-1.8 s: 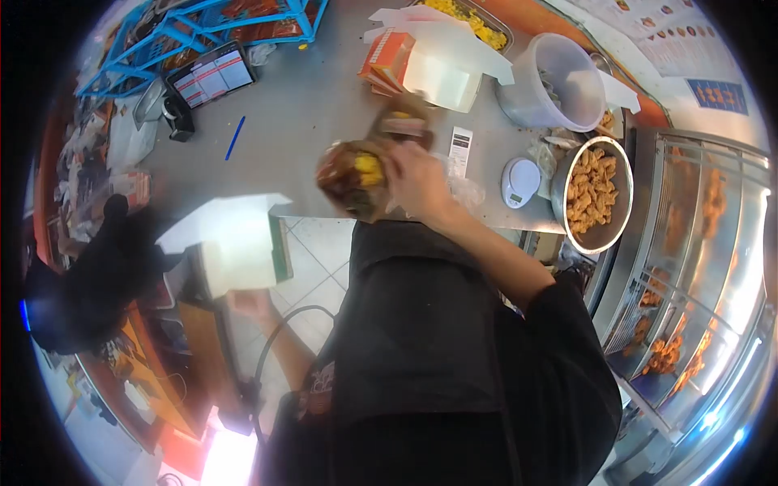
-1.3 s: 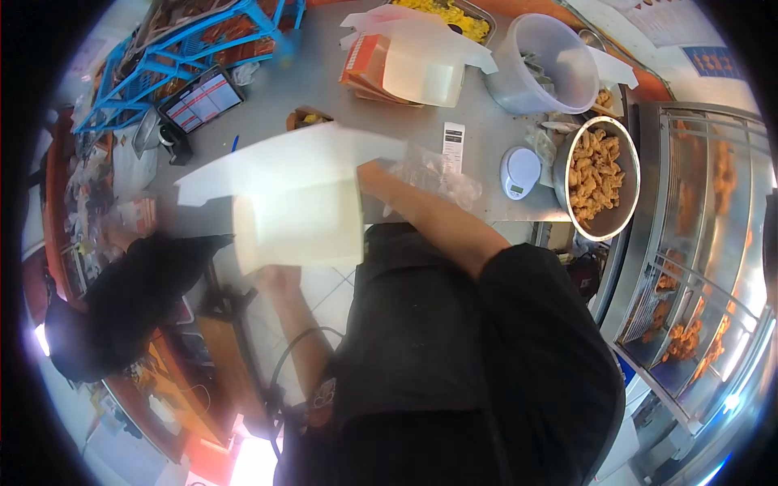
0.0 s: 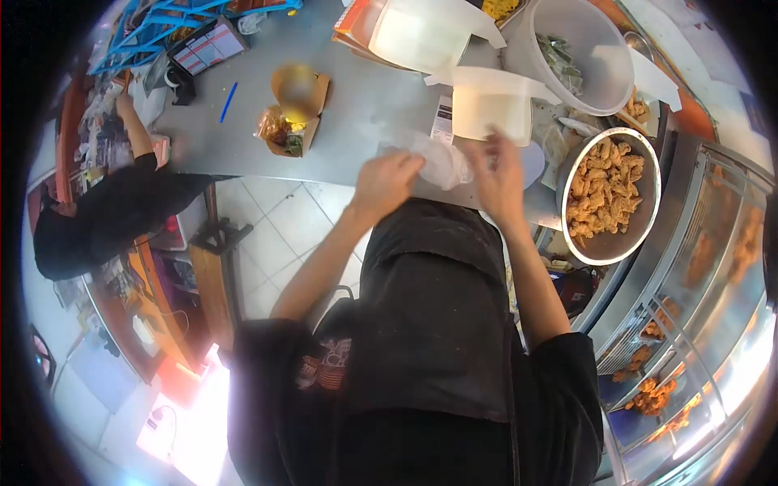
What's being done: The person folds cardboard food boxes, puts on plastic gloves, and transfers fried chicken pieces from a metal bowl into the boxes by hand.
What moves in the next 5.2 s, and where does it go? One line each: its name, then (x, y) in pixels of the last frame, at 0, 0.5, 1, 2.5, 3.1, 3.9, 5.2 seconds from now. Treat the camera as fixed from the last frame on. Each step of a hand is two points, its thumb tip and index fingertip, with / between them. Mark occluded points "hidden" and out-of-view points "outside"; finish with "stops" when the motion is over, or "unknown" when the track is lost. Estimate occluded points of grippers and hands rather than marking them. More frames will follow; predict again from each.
clear plastic glove: (413, 153) (392, 137) (384, 159) hidden hidden hidden hidden
clear plastic glove: (450, 166) (450, 166) (450, 166) (531, 178) (525, 178) (524, 184) (536, 185)
left hand: (412, 168)/(418, 162) (369, 138)/(401, 138) (345, 134)/(391, 112) (500, 192)/(508, 200) (513, 166)/(539, 154) (520, 191)/(528, 174) (506, 185)/(521, 176)
right hand: (480, 144)/(503, 129) (401, 184)/(400, 177) (377, 204)/(379, 200) (550, 198)/(554, 209) (525, 208)/(536, 208) (550, 176)/(540, 162) (553, 193)/(562, 197)

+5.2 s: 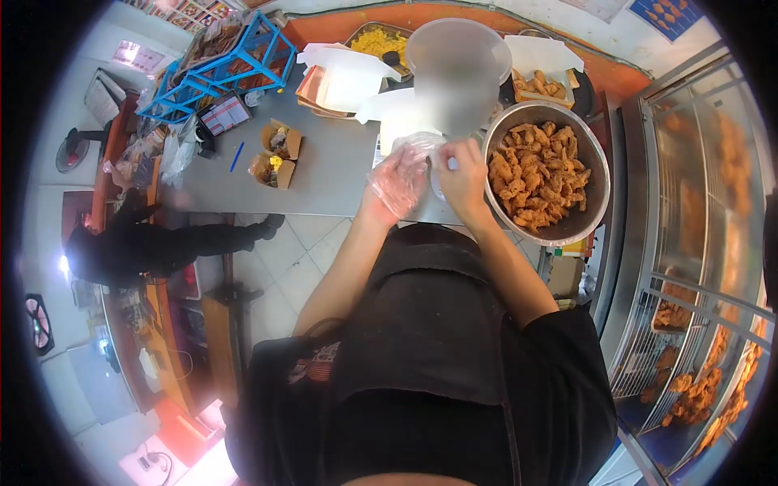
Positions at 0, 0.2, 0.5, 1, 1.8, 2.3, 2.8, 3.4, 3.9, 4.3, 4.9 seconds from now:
clear plastic glove: (419, 151) (429, 153) (420, 151) (433, 145) (434, 136) (406, 137) (405, 144) (414, 160) hidden hidden hidden
left hand: (394, 158)/(405, 148) (400, 162)/(412, 153) (402, 170)/(414, 166) (432, 157)/(419, 136) (428, 140)/(411, 113) (390, 121)/(411, 115) (378, 132)/(407, 111) (386, 131)/(428, 119) (472, 129)/(484, 143) (508, 191)/(510, 169) (517, 182)/(511, 171)
right hand: (437, 153)/(443, 151) (456, 143)/(466, 138) (435, 174)/(437, 166) (455, 163)/(462, 156) (442, 163)/(450, 160) (428, 156)/(434, 152) (411, 188)/(408, 180) (391, 216)/(393, 212) (417, 213)/(420, 210) (502, 239)/(504, 240) (546, 209)/(548, 208)

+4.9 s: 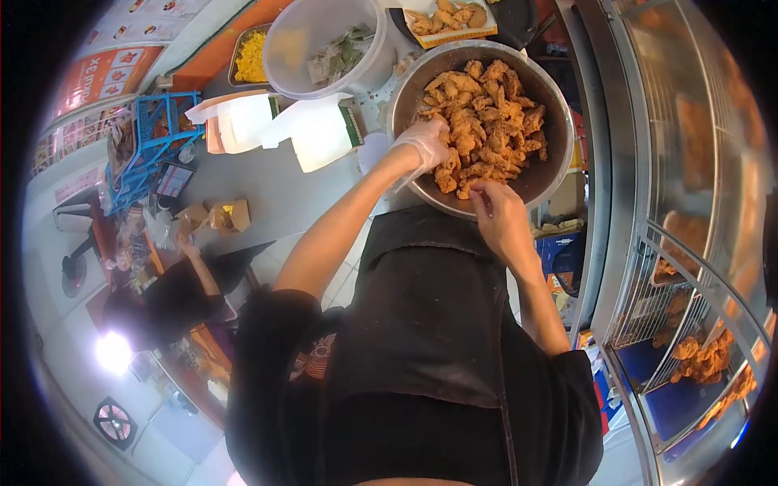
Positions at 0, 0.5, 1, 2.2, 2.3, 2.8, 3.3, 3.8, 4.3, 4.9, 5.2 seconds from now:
left hand: (448, 152)/(442, 136) (446, 143)/(444, 128) (448, 140)/(431, 104) (318, 136)/(307, 118) (321, 134)/(312, 118) (322, 139)/(311, 126) (321, 139)/(308, 126) (321, 140)/(310, 129) (304, 139)/(302, 127) (428, 147)/(429, 133) (424, 156)/(425, 150)
right hand: (476, 195)/(479, 191) (477, 205)/(481, 202) (483, 203)/(487, 199) (464, 193)/(469, 188) (462, 193)/(467, 189) (457, 201)/(462, 197) (456, 201)/(462, 198) (457, 208)/(463, 203) (457, 214)/(464, 210) (475, 208)/(481, 202) (490, 202)/(494, 197)

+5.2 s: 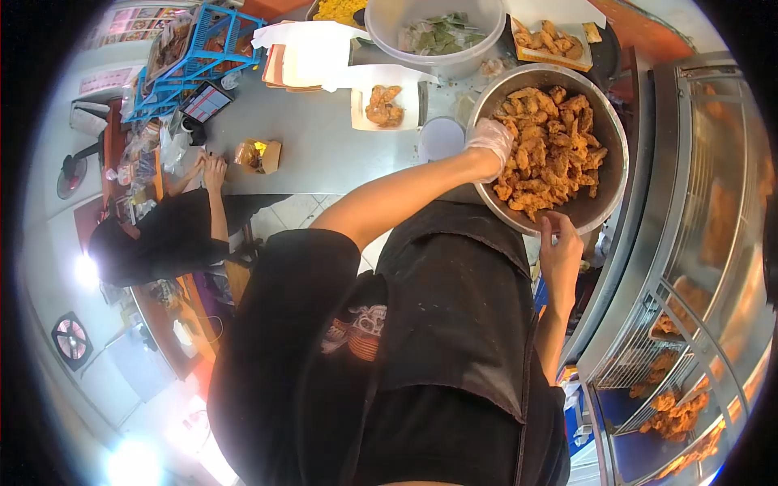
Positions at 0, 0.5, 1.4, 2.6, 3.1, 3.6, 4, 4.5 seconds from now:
left hand: (489, 156)/(491, 151) (468, 140)/(463, 117) (510, 175)/(506, 157) (462, 124)/(461, 110) (498, 141)/(507, 132) (498, 149)/(490, 142) (415, 108)/(414, 106) (483, 138)/(480, 133)

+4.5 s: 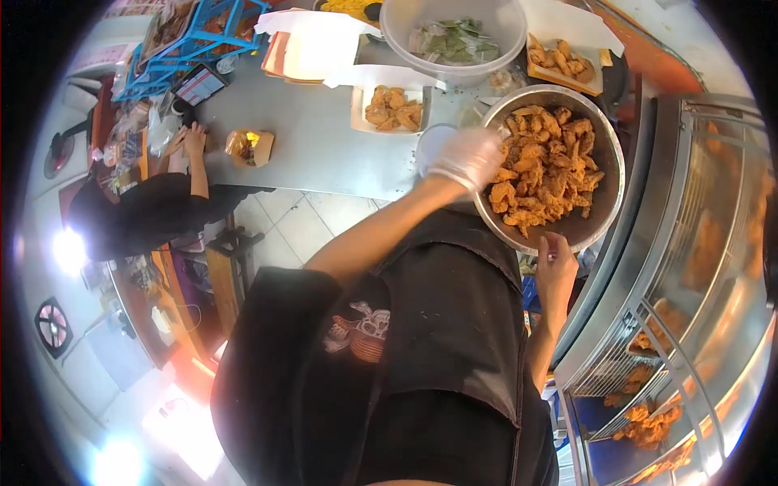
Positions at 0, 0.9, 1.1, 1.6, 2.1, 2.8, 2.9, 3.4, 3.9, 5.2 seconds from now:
white cardboard food box: (320, 46) (320, 46) (320, 46) (320, 46) (325, 40) (376, 169) (378, 157) (371, 156) stops
left hand: (487, 153)/(484, 147) (412, 104)/(403, 103) (373, 100)/(359, 96) (308, 72)/(298, 72) (283, 46)/(285, 45) (351, 169)/(342, 162) (381, 168)/(370, 154) (515, 180)/(533, 166) (518, 173)/(519, 158) (558, 146)/(565, 135)
right hand: (544, 239)/(547, 236) (548, 235)/(553, 232) (552, 235)/(557, 234) (562, 214)/(567, 213) (550, 239)/(555, 238) (540, 244)/(543, 243) (545, 254)/(547, 252) (568, 258)/(569, 255) (580, 244)/(580, 240) (584, 268)/(584, 265)

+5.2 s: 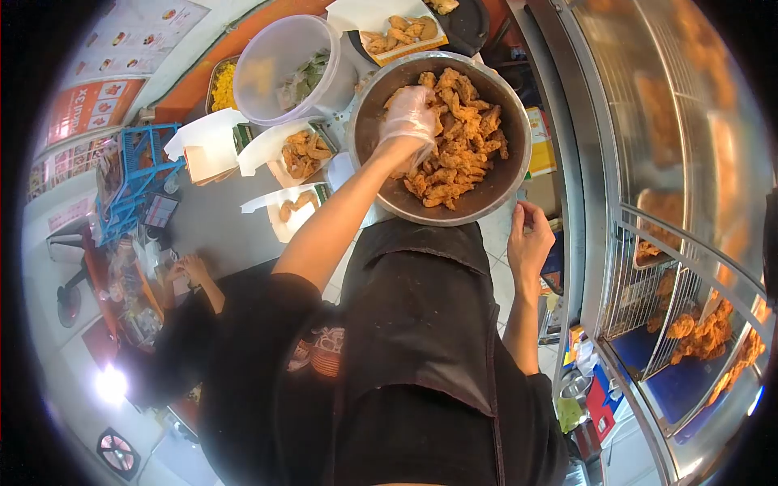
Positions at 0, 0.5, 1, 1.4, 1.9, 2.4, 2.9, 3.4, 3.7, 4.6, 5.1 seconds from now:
left hand: (430, 110)/(433, 96) (435, 120)/(433, 109) (446, 105)/(434, 103) (342, 149)/(342, 146) (296, 207)/(284, 202) (433, 181)/(436, 161) (448, 179)/(463, 162) (321, 234)/(317, 209) (299, 219)/(284, 196) (408, 185)/(411, 175) (437, 193)/(436, 193)
right hand: (520, 208)/(520, 204) (519, 199)/(520, 195) (485, 179)/(488, 175) (493, 187)/(494, 184) (470, 189)/(473, 183) (498, 208)/(500, 205) (496, 203)/(498, 198) (485, 192)/(487, 187) (481, 195)/(483, 190) (505, 197)/(508, 193) (496, 191)/(498, 186)

